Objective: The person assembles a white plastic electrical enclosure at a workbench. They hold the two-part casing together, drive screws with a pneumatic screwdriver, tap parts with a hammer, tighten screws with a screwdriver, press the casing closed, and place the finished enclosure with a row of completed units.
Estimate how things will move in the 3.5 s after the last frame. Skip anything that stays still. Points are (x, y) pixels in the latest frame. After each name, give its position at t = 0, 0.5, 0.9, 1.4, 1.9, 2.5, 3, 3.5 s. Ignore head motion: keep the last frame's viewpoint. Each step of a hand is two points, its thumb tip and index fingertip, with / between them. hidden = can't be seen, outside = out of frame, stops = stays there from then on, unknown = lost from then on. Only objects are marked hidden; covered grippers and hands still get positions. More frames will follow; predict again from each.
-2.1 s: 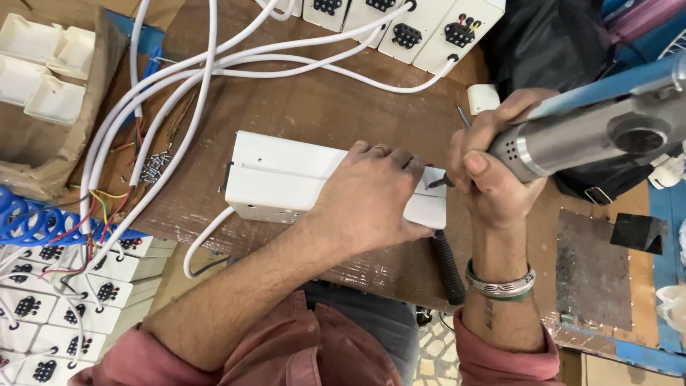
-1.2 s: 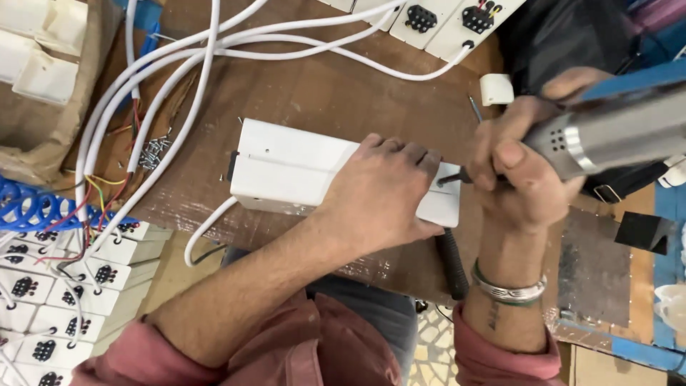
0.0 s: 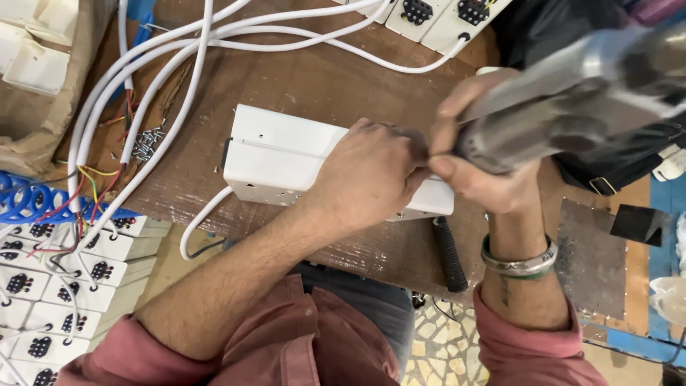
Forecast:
white rectangular enclosure: (337, 164) (335, 166) (335, 166) (336, 166) (339, 176) (330, 170) (318, 168) (323, 170)
silver pneumatic screwdriver: (547, 113) (533, 104) (569, 88) (578, 117) (669, 173) (577, 249) (559, 252) (559, 252)
left hand: (429, 166)/(411, 178) (419, 163)/(411, 174) (419, 168)/(427, 174) (422, 169)/(428, 173) (434, 179)/(427, 183) (433, 197)/(421, 120) (430, 218)/(395, 146) (433, 220)/(404, 143)
right hand: (427, 165)/(448, 105) (425, 158)/(440, 97) (473, 117)/(510, 69) (481, 131)/(521, 78) (588, 155)/(657, 110) (547, 266)/(591, 266) (518, 236)/(521, 225) (519, 225)/(517, 219)

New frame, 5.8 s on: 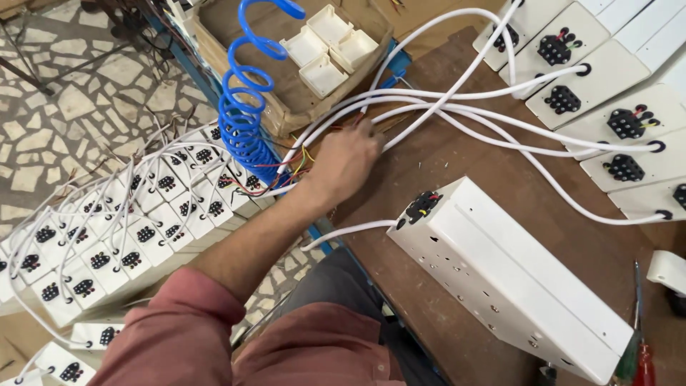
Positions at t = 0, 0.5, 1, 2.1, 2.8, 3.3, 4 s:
white rectangular enclosure: (509, 279) (509, 279) (509, 279) (500, 272) stops
left hand: (370, 149)/(372, 148) (396, 174)/(389, 176) (390, 146)/(372, 151) outside/(611, 310) outside/(600, 312) stops

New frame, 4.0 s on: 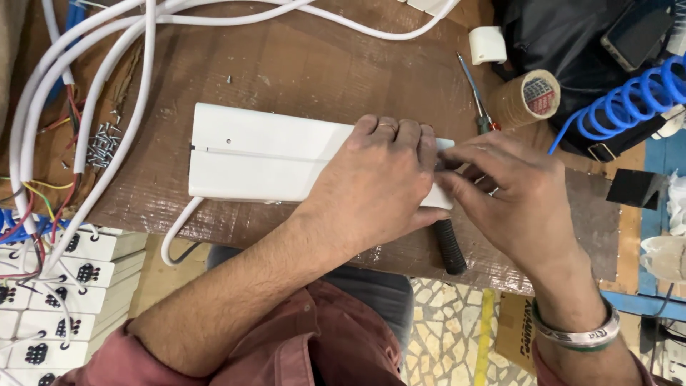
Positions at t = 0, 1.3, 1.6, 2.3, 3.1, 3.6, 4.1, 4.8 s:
white rectangular enclosure: (319, 160) (319, 159) (318, 159) (319, 159) (315, 163) (293, 166) (306, 159) (312, 151)
silver pneumatic screwdriver: hidden hidden hidden hidden hidden hidden (548, 204) (675, 141)
left hand: (441, 207)/(413, 142) (439, 210)/(411, 140) (439, 210)/(411, 139) (442, 209)/(413, 138) (441, 209)/(411, 135) (430, 207)/(400, 132) (447, 206)/(405, 117) (430, 202)/(406, 135)
right hand: (442, 182)/(446, 151) (445, 174)/(443, 157) (450, 179)/(441, 156) (448, 180)/(441, 159) (446, 178)/(469, 142) (443, 168)/(483, 153) (524, 215)/(569, 216) (588, 122)/(557, 151)

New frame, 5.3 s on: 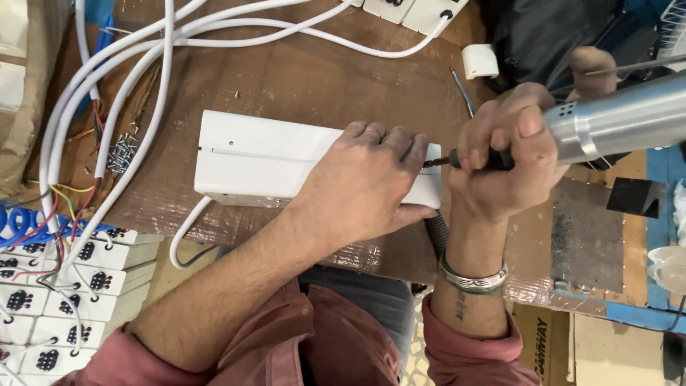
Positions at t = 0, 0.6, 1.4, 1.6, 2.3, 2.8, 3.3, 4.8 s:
white rectangular enclosure: (318, 163) (319, 161) (321, 163) (320, 162) (318, 160) (321, 164) (320, 164) (336, 176)
silver pneumatic screwdriver: (600, 127) (574, 150) (566, 127) (567, 102) (530, 101) (526, 90) (532, 98) (558, 258)
left hand: (430, 211)/(414, 135) (434, 209)/(408, 146) (436, 208)/(416, 147) (424, 204)/(416, 162) (412, 167)/(393, 175) (412, 168)/(398, 177) (406, 166)/(408, 170) (312, 200)/(303, 102)
right hand: (529, 120)/(515, 148) (475, 154)/(561, 92) (463, 138)/(552, 55) (486, 121)/(513, 45) (417, 164)/(472, 46) (417, 162)/(424, 80) (419, 162)/(438, 97) (502, 254)/(543, 247)

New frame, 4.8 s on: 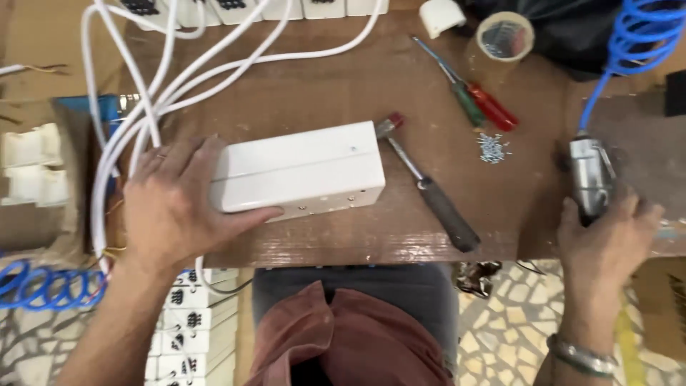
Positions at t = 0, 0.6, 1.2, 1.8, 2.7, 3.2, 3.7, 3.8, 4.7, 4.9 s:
white rectangular enclosure: (273, 175) (264, 214) (253, 169) (270, 167) (260, 176) (247, 186) (220, 173) (221, 171) (234, 196) (274, 181)
left hand: (260, 203)/(213, 123) (246, 200)/(197, 131) (244, 174)/(199, 122) (269, 186)/(211, 142) (259, 202)/(151, 128) (232, 196)/(170, 154) (141, 174)/(157, 142) (137, 175)/(165, 144) (153, 210)/(178, 172) (197, 211)/(195, 165)
right hand: (527, 198)/(572, 176) (362, 193)/(393, 126) (317, 172)/(343, 94) (444, 149)/(447, 123) (488, 136)/(496, 127) (335, 121)/(329, 99) (191, 167)/(178, 149) (186, 167)/(173, 150) (513, 156)/(511, 157) (509, 171)/(511, 158)

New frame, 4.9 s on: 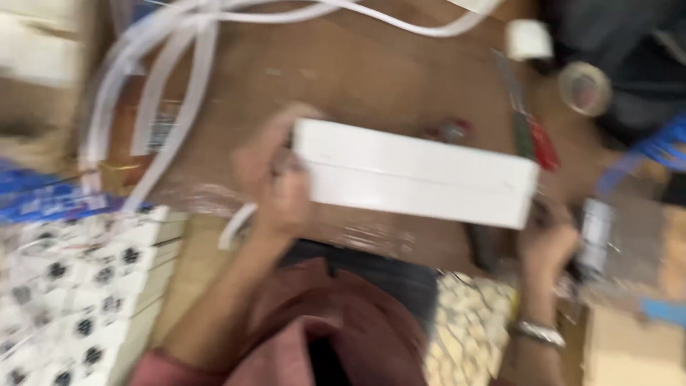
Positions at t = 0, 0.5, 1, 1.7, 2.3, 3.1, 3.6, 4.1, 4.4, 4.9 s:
white rectangular enclosure: (414, 175) (396, 173) (378, 171) (372, 174) (404, 149) (408, 162) (380, 160) stops
red-headed hammer with black grip: (476, 220) (578, 153) (472, 137) (430, 135) (490, 150) (457, 208) stops
green-handled screwdriver: (521, 129) (521, 129) (521, 129) (521, 129) (521, 129) (590, 70) (401, 81) (396, 81) stops
left hand: (302, 173)/(316, 119) (286, 160)/(300, 113) (283, 154)/(286, 114) (275, 159)/(279, 119) (316, 125)/(318, 104) (291, 133)/(312, 109) (288, 129)/(307, 103) (294, 131)/(306, 102) stops
right hand: (530, 212)/(537, 202) (565, 178)/(564, 176) (517, 178)/(495, 97) (487, 177)/(467, 100) (487, 199)/(500, 178) (525, 80)/(572, 55) (424, 37)/outside (405, 33)/outside (408, 39)/outside (405, 30)/outside

